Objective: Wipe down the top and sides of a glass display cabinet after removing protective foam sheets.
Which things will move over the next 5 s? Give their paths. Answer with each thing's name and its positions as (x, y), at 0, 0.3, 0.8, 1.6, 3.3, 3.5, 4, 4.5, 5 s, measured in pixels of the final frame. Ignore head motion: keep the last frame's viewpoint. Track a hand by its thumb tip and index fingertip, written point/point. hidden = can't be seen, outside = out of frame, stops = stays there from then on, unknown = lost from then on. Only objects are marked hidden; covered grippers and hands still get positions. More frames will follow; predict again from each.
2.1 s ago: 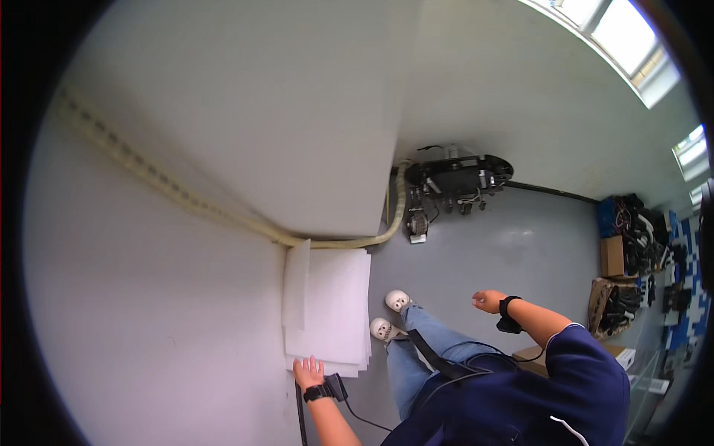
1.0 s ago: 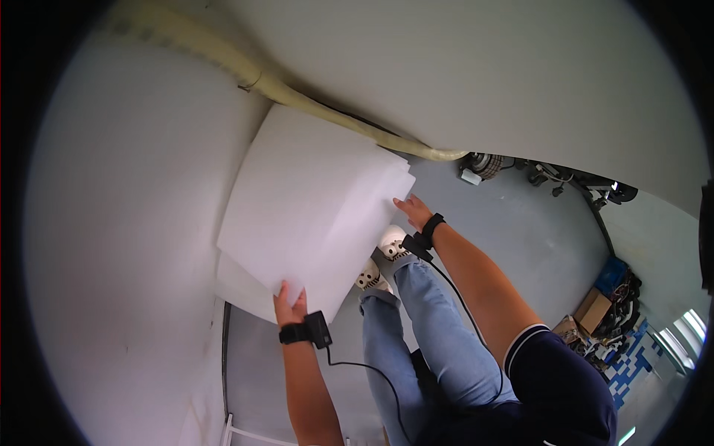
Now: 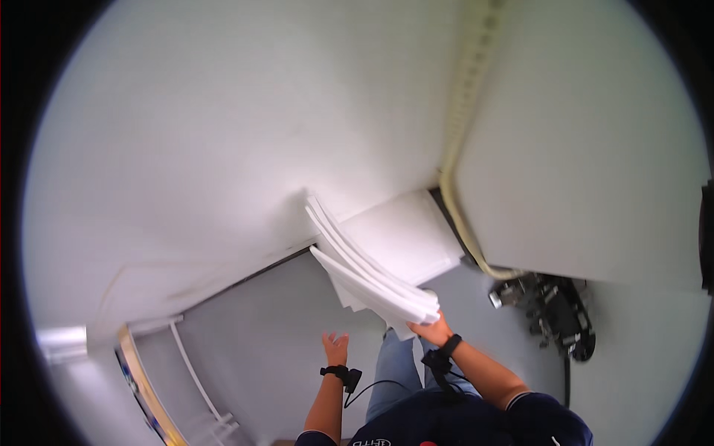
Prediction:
large white foam sheet: (374, 265) (327, 387) outside hidden outside outside outside outside outside
medium white foam sheet: (371, 273) (331, 365) outside outside outside outside outside outside outside
small white foam sheet: (363, 290) (310, 384) outside outside outside outside outside outside outside
left hand: (347, 332)/(326, 329) (339, 384)/(322, 380) outside outside outside outside outside outside outside
right hand: (408, 324)/(412, 303) (369, 383)/(348, 377) outside/(231, 443) outside outside outside outside outside outside

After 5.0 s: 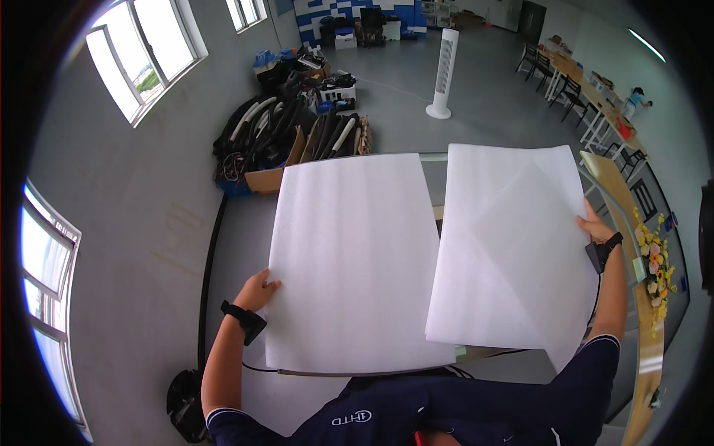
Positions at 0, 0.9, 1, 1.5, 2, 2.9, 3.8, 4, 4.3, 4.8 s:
large white foam sheet: (351, 265) (352, 269) (352, 268) (355, 268) (354, 267) (360, 263) (371, 256) (372, 255) (367, 261) (368, 262)
left hand: (280, 280)/(272, 279) (275, 285)/(263, 276) (274, 285)/(264, 276) (276, 283)/(265, 287) (275, 276)/(267, 283) (290, 290)/(270, 271) (298, 294)/(283, 273) (296, 286)/(281, 286) (294, 290)/(280, 297) (287, 292)/(273, 277)
right hand: (577, 215)/(579, 195) (558, 207)/(555, 186) (556, 207)/(553, 187) (553, 209)/(549, 188) (559, 209)/(556, 186) (615, 225)/(614, 207) (462, 357)/(463, 334) (460, 351)/(458, 333) (458, 348)/(457, 333) (464, 341)/(469, 319)

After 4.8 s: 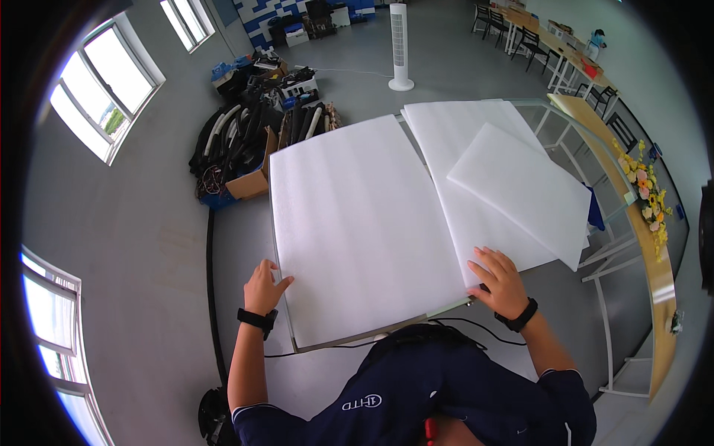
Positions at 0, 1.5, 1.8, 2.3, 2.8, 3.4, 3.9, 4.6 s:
large white foam sheet: (363, 231) (390, 230) stops
large white foam sheet: (491, 192) (492, 191) (486, 196) (478, 202) (476, 206) (469, 211) stops
left hand: (290, 277)/(274, 266) (471, 299)/(457, 265) (472, 296)/(457, 264) (471, 296)/(459, 266) (472, 294)/(467, 262) (482, 296)/(469, 263) (489, 314)/(483, 281) (481, 349)/(478, 323)
right hand: (472, 287)/(472, 263) (484, 273)/(477, 262) (487, 277)/(481, 270) (485, 278)/(480, 273) (485, 279)/(478, 271) (506, 288)/(500, 282) (547, 290)/(545, 282) (589, 237)/(597, 213)

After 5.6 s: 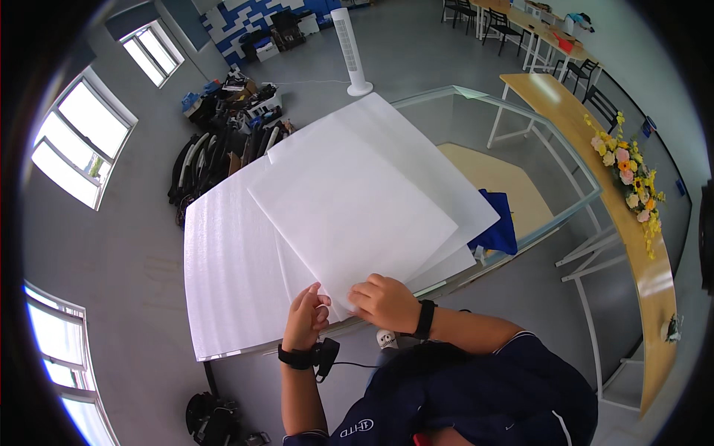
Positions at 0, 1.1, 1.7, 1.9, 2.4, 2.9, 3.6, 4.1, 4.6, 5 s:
medium white foam sheet: (379, 190) (306, 216) (281, 228) (281, 229) (410, 185) (462, 185) (488, 163) stops
small white foam sheet: (351, 212) (279, 240) (268, 272) (249, 262) (304, 199) (302, 223) (261, 268) (257, 268) (248, 273) (239, 266)
blue cleaning cloth: (496, 225) (476, 219) (507, 187) (381, 231) (375, 242) (365, 259) stops
left hand: (314, 285)/(319, 281) (279, 286)/(282, 275) (270, 314)/(264, 300) (248, 320)/(253, 308) (301, 308)/(290, 280) (284, 289)/(276, 269) (246, 311)/(246, 304) (238, 315)/(241, 309) (228, 322)/(229, 314) (226, 322)/(230, 317)
right hand: (359, 307)/(354, 295) (495, 230)/(497, 205) (517, 195)/(523, 178) (424, 255)/(414, 227) (465, 226)/(442, 211) (537, 215)/(534, 209) (563, 187)/(566, 185) (558, 190)/(560, 190) stops

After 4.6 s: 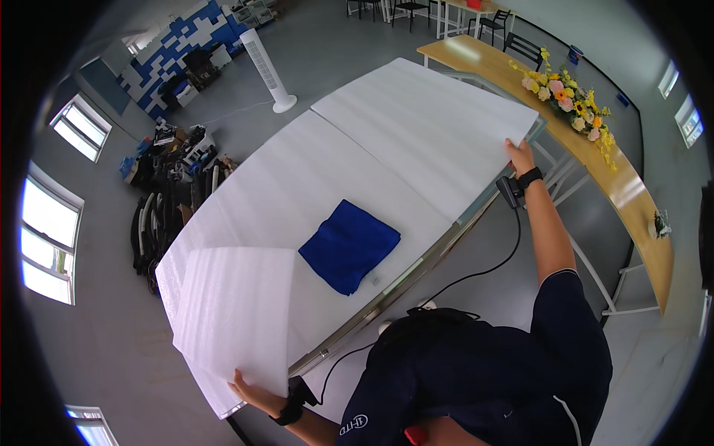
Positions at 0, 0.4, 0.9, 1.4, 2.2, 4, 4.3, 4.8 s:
small white foam sheet: (236, 312) (225, 309) (223, 303) (230, 312) (229, 307) (277, 260) (334, 235) (522, 88)
left hand: (235, 369)/(233, 361) (233, 370)/(234, 364) (234, 365)/(230, 358) (235, 370)/(232, 363) (236, 364)/(234, 357) (281, 344)/(264, 328) (327, 323)/(311, 302) (353, 298)/(344, 283)
right hand: (506, 135)/(508, 138) (508, 137)/(509, 137) (507, 137)/(509, 139) (507, 138)/(508, 139) (505, 136)/(507, 136) (438, 227)/(423, 202) (405, 296)/(394, 258) (573, 154)/(572, 141)

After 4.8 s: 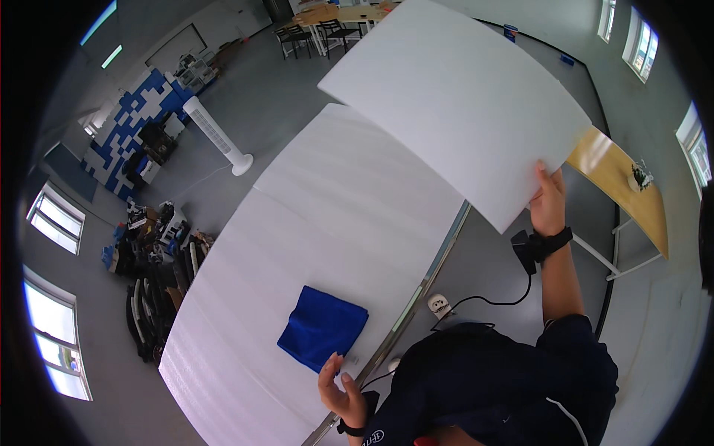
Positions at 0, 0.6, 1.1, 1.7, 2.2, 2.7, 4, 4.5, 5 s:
small white foam sheet: (463, 106) (458, 105) (441, 117) stops
blue cleaning cloth: (322, 328) (322, 328) (322, 328) (322, 328) (322, 328) (322, 328) (322, 328) (319, 322) (426, 415)
left hand: (343, 372)/(331, 361) (321, 367)/(312, 366) (320, 371)/(311, 369) (317, 371)/(310, 369) (317, 372)/(310, 370) (319, 372)/(313, 369) (332, 349)/(312, 351) (347, 340)/(319, 335) (362, 404)/(349, 401)
right hand: (534, 163)/(531, 146) (496, 118)/(494, 115) (486, 124)/(485, 122) (485, 133)/(495, 136) (478, 123)/(480, 117) (439, 127)/(431, 111) (431, 146)/(419, 131) (463, 163)/(449, 154) (464, 299)/(446, 302)

